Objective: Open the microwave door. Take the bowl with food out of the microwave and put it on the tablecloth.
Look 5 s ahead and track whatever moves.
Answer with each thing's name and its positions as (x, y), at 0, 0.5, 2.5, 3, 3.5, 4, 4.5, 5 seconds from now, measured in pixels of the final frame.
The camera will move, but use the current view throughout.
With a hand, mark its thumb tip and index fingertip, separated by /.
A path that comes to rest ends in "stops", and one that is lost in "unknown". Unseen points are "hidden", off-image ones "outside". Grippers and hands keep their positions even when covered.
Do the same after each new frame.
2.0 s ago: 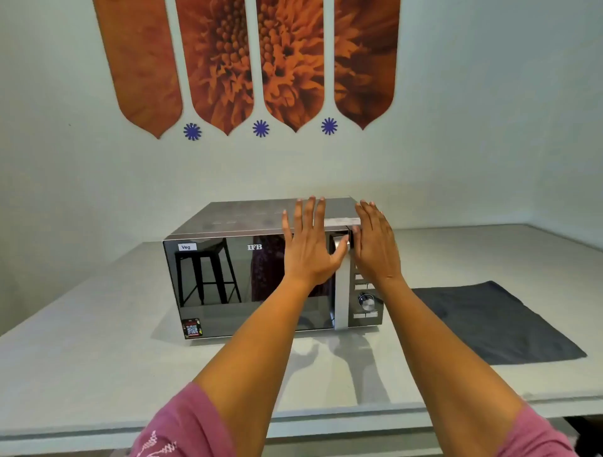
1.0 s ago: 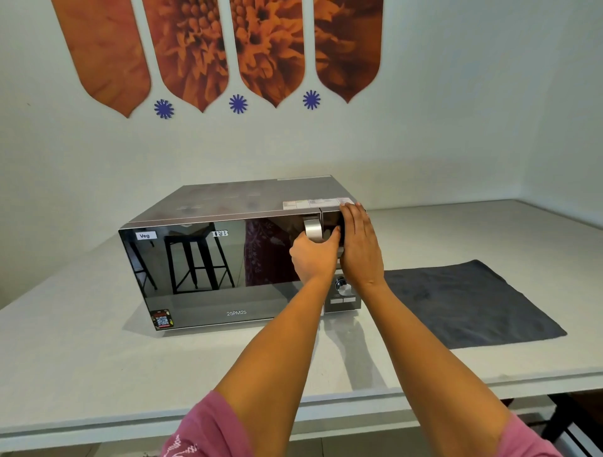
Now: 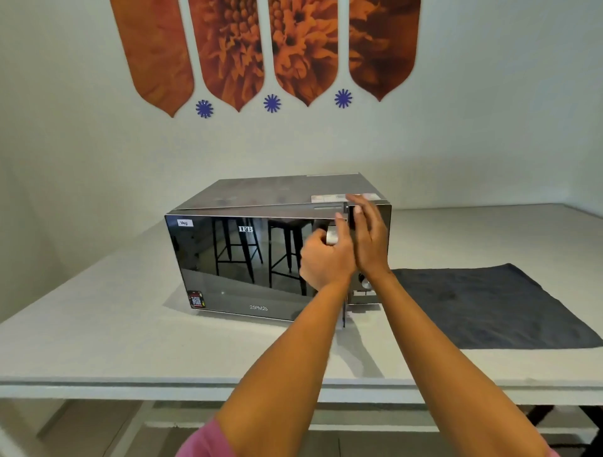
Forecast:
mirrored microwave door: (254, 268) (253, 278) (142, 336) (124, 333) (125, 328) (116, 336) (116, 322) (116, 322)
left hand: (336, 213)/(338, 244) (264, 207)/(216, 209) unknown
right hand: (358, 210)/(349, 198) (340, 211)/(324, 220) (103, 293)/(77, 286) (62, 310)/(41, 291) (49, 331)/(37, 299) (154, 326)/(145, 309) (261, 291)/(258, 281) (300, 242)/(291, 248)

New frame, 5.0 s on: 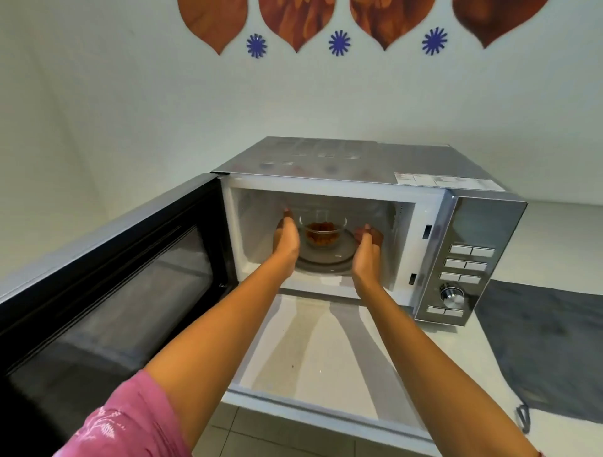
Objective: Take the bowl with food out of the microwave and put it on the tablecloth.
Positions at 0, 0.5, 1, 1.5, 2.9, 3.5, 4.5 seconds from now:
glass bowl with orange food: (322, 229) (322, 229) (323, 227) (329, 235) (461, 353) (572, 357) outside
left hand: (288, 208)/(292, 219) (281, 208)/(299, 214) (288, 211)/(302, 219) (291, 217)/(301, 223) (418, 314)/(440, 315) (528, 312)/(545, 322) (578, 289)/(588, 303)
right hand: (365, 230)/(350, 235) (364, 207)/(347, 218) (356, 206)/(342, 221) (370, 218)/(347, 224) (519, 345)/(473, 329) outside/(594, 348) outside

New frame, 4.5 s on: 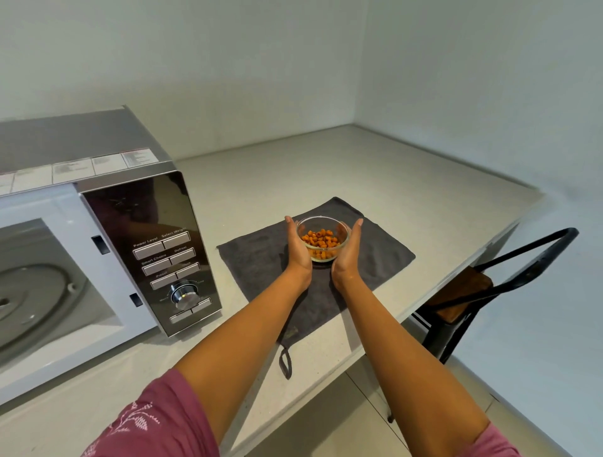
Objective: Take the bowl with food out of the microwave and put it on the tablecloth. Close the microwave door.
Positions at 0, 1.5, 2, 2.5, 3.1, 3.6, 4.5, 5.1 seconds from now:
left hand: (289, 220)/(303, 225) (42, 258)/(64, 246) unknown
right hand: (356, 223)/(334, 224) (183, 234)/(197, 203) outside unknown

